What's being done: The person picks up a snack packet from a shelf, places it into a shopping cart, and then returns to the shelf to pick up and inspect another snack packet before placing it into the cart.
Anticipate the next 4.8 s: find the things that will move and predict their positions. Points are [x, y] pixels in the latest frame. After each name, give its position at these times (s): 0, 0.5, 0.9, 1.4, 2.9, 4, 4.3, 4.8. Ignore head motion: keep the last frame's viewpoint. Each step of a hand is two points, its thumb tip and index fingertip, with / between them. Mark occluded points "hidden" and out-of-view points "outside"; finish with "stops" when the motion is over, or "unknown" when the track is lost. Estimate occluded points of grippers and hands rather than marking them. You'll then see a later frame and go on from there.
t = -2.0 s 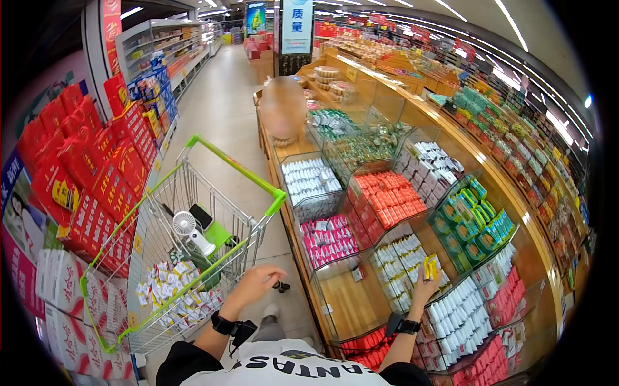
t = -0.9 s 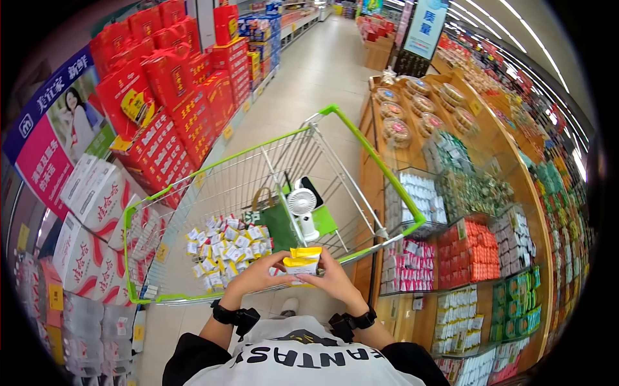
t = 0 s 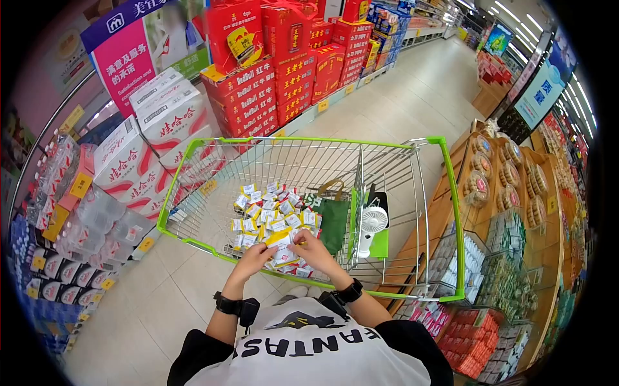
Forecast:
small stack of yellow-and-white snack packets: [282, 242] [285, 250] [280, 238] [297, 240] hidden hidden hidden hidden
left hand: [275, 248]/[274, 251] [277, 251]/[276, 253] [271, 240]/[271, 238] [270, 237]/[274, 233] unknown
right hand: [289, 246]/[297, 240] [290, 250]/[297, 244] [284, 248]/[289, 228] [322, 250]/[312, 237] unknown

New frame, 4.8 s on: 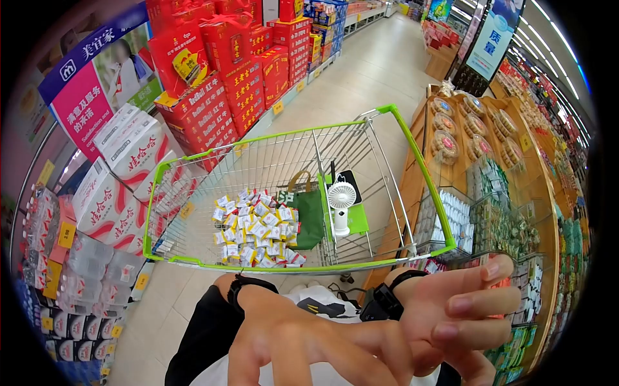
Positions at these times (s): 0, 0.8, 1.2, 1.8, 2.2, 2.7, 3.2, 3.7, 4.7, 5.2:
left hand: outside [222, 329]/[210, 369] [275, 379]/outside outside unknown
right hand: [422, 378]/outside [354, 379]/outside [410, 353]/[406, 355] unknown

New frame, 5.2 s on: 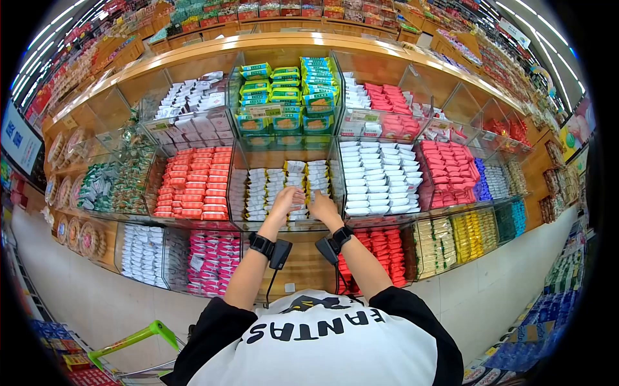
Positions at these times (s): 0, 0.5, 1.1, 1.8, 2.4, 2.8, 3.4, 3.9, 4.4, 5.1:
small stack of yellow-and-white snack packets: hidden hidden hidden hidden [304, 202] [302, 198] [304, 196] [302, 186] [293, 184] [293, 205]
left hand: [295, 185]/[302, 190] [301, 191]/[305, 195] [300, 192]/[304, 195] [301, 193]/[304, 194] [301, 193]/[304, 195] [302, 200]/[295, 188] [303, 204]/[300, 189] [300, 190]/[298, 186] [301, 188]/[297, 183] [287, 210]/[280, 193]
right hand: [308, 203]/[316, 190] [307, 208]/[318, 188] [313, 208]/[321, 189] [312, 208]/[317, 194] [312, 209]/[318, 197] [313, 203]/[309, 189] [311, 205]/[304, 186] [311, 202]/[299, 181] [314, 197]/[304, 172] [315, 191]/[315, 175]

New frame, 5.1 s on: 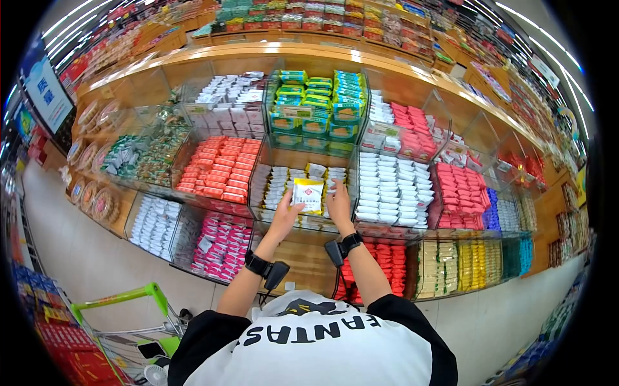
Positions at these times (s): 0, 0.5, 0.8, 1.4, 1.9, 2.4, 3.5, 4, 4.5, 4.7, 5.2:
small stack of yellow-and-white snack packets: [309, 196] [273, 246] [252, 280] [244, 312] [223, 341] [198, 369] outside outside outside outside outside
left hand: [302, 201]/[299, 186] [267, 255]/[260, 235] [250, 289]/[234, 271] [248, 320]/[231, 308] [231, 347]/[209, 337] [205, 373]/[188, 363] outside outside outside outside outside
right hand: [331, 193]/[333, 178] [289, 205]/[283, 204] [261, 257]/[253, 269] [252, 313]/[242, 305] [233, 340]/[220, 332] [209, 371]/[197, 362] outside outside outside outside outside

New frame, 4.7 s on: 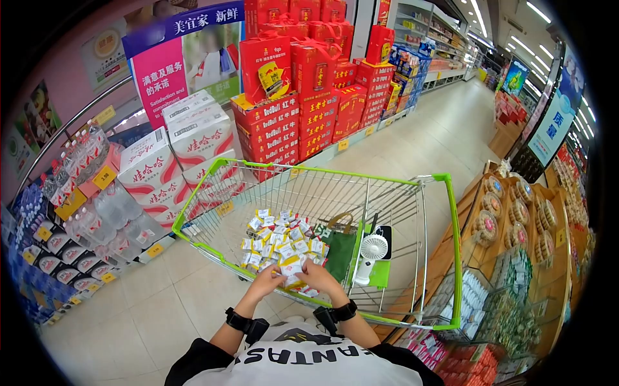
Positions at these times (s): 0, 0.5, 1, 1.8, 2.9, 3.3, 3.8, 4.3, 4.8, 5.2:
small stack of yellow-and-white snack packets: [291, 268] [286, 242] [286, 251] hidden hidden hidden hidden hidden hidden hidden
left hand: [286, 275]/[282, 272] [281, 250]/[278, 244] [274, 244]/[277, 243] [291, 266]/[294, 265] [320, 271]/[324, 270] [345, 289]/[347, 292] [352, 303]/[353, 306] [373, 356]/[375, 360] outside outside
right hand: [295, 272]/[305, 268] [291, 247]/[297, 240] [296, 252]/[293, 245] [314, 255]/[307, 244] outside outside unknown

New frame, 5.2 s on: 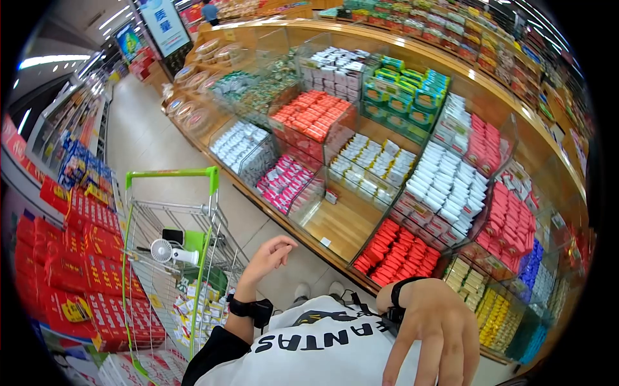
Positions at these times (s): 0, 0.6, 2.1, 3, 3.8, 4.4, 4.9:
left hand: [290, 245]/[296, 244] [321, 219]/[326, 220] [392, 153]/[394, 158] [389, 162]/[388, 174] [398, 158]/[394, 165] [397, 162]/[394, 168] [398, 166]/[395, 174]
right hand: [466, 373]/outside [475, 359]/[465, 381] [399, 154]/[397, 161] [387, 175]/[401, 172] [390, 173]/[388, 180] [385, 170]/[386, 182] [382, 170]/[385, 181]

